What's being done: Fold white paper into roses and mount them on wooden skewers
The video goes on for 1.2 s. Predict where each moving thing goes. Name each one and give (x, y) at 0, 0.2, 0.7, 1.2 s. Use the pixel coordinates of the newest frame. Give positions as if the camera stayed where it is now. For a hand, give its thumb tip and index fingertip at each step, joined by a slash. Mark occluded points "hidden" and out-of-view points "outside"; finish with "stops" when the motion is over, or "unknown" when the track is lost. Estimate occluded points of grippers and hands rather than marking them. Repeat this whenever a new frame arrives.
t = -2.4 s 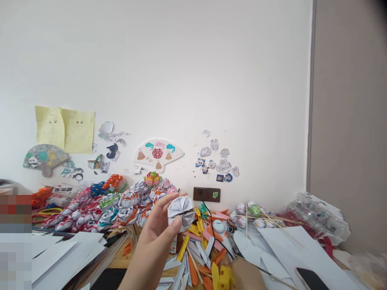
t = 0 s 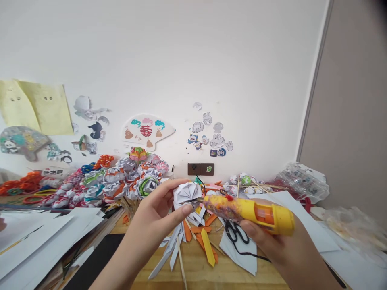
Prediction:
right hand: (237, 218)/(230, 208) (237, 218)/(230, 211) (238, 220)/(230, 213) (235, 223)/(255, 244)

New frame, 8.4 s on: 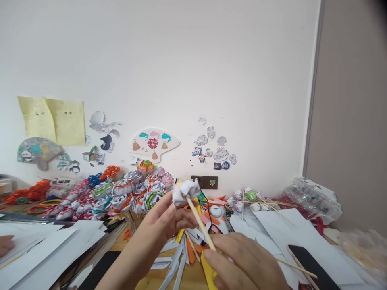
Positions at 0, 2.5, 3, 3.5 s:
white and yellow paper rose: (186, 192) (245, 280) (240, 270) (215, 224)
left hand: (179, 202)/(190, 193) (231, 249)/(237, 267) unknown
right hand: (222, 262)/(206, 255) (233, 265)/(230, 272) (226, 255)/(232, 262) (224, 229)/(219, 237)

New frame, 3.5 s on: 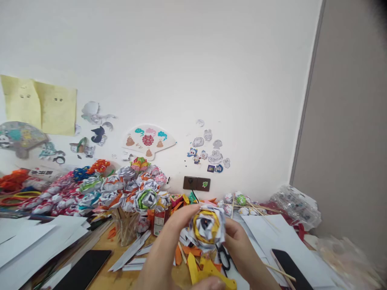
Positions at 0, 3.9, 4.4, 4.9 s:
white and yellow paper rose: (207, 226) (178, 254) stops
white paper strip: hidden (251, 241) (239, 232) (205, 251)
right hand: (216, 231)/(209, 239) (266, 244)/(256, 232) (238, 223)/(240, 224) (221, 241)/(222, 249)

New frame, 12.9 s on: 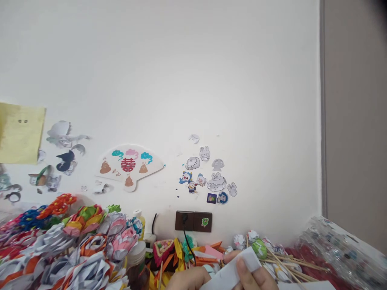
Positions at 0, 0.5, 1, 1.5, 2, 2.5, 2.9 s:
white paper strip: hidden hidden (204, 253) (202, 246) (201, 256) (199, 252) (213, 258)

